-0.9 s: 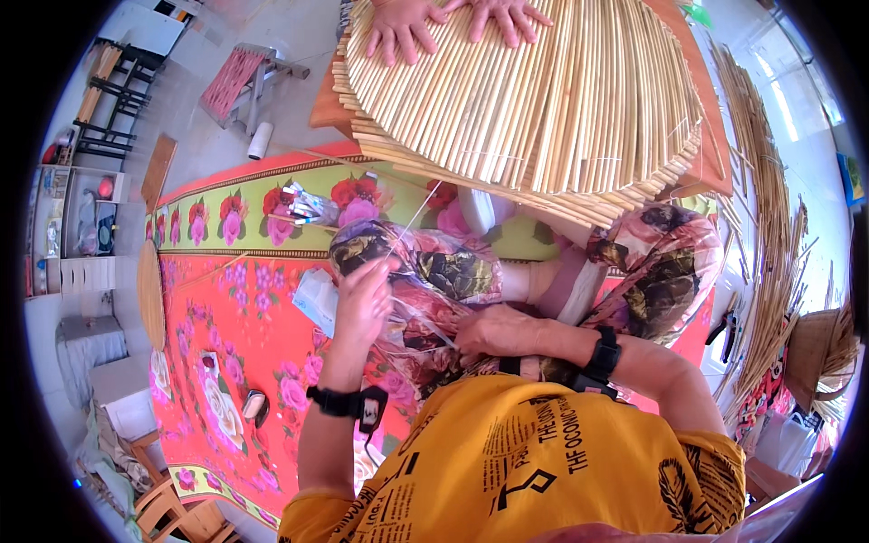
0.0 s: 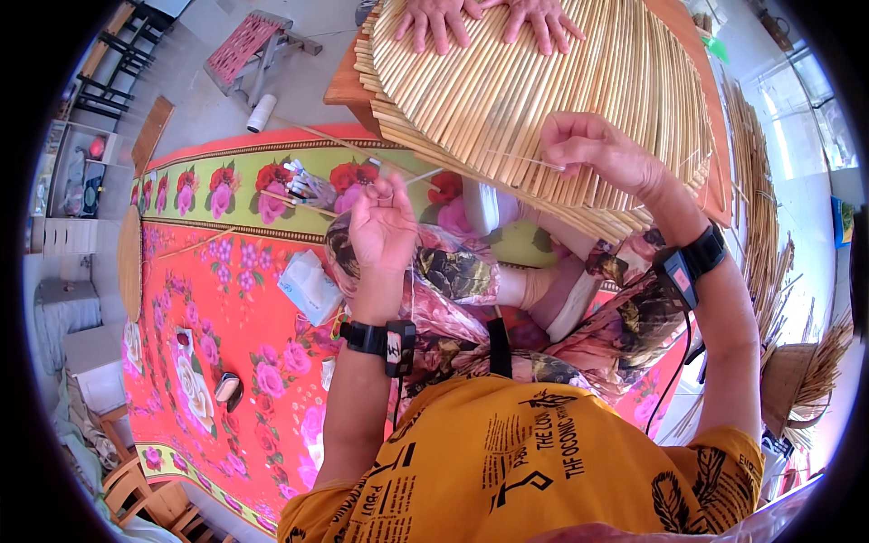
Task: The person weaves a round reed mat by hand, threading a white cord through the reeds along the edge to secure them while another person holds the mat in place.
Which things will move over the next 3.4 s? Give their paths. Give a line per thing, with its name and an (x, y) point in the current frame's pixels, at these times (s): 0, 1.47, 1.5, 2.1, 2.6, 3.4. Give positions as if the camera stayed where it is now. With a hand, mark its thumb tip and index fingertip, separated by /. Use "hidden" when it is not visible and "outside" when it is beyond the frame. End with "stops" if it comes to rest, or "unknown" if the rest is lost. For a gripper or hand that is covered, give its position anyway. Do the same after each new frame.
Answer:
white cord: (509, 157) (522, 209) (520, 212) (489, 204) (478, 206) (537, 149)
left hand: (361, 189)/(369, 190) (505, 191)/(502, 192) (501, 194)/(499, 195) (505, 172)/(500, 191) (485, 220)/(486, 223) (539, 198)/(531, 162)
right hand: (549, 149)/(551, 158) (565, 265)/(559, 258) (569, 256)/(563, 249) (535, 204)/(529, 197) (517, 308)/(514, 297) (576, 147)/(570, 157)

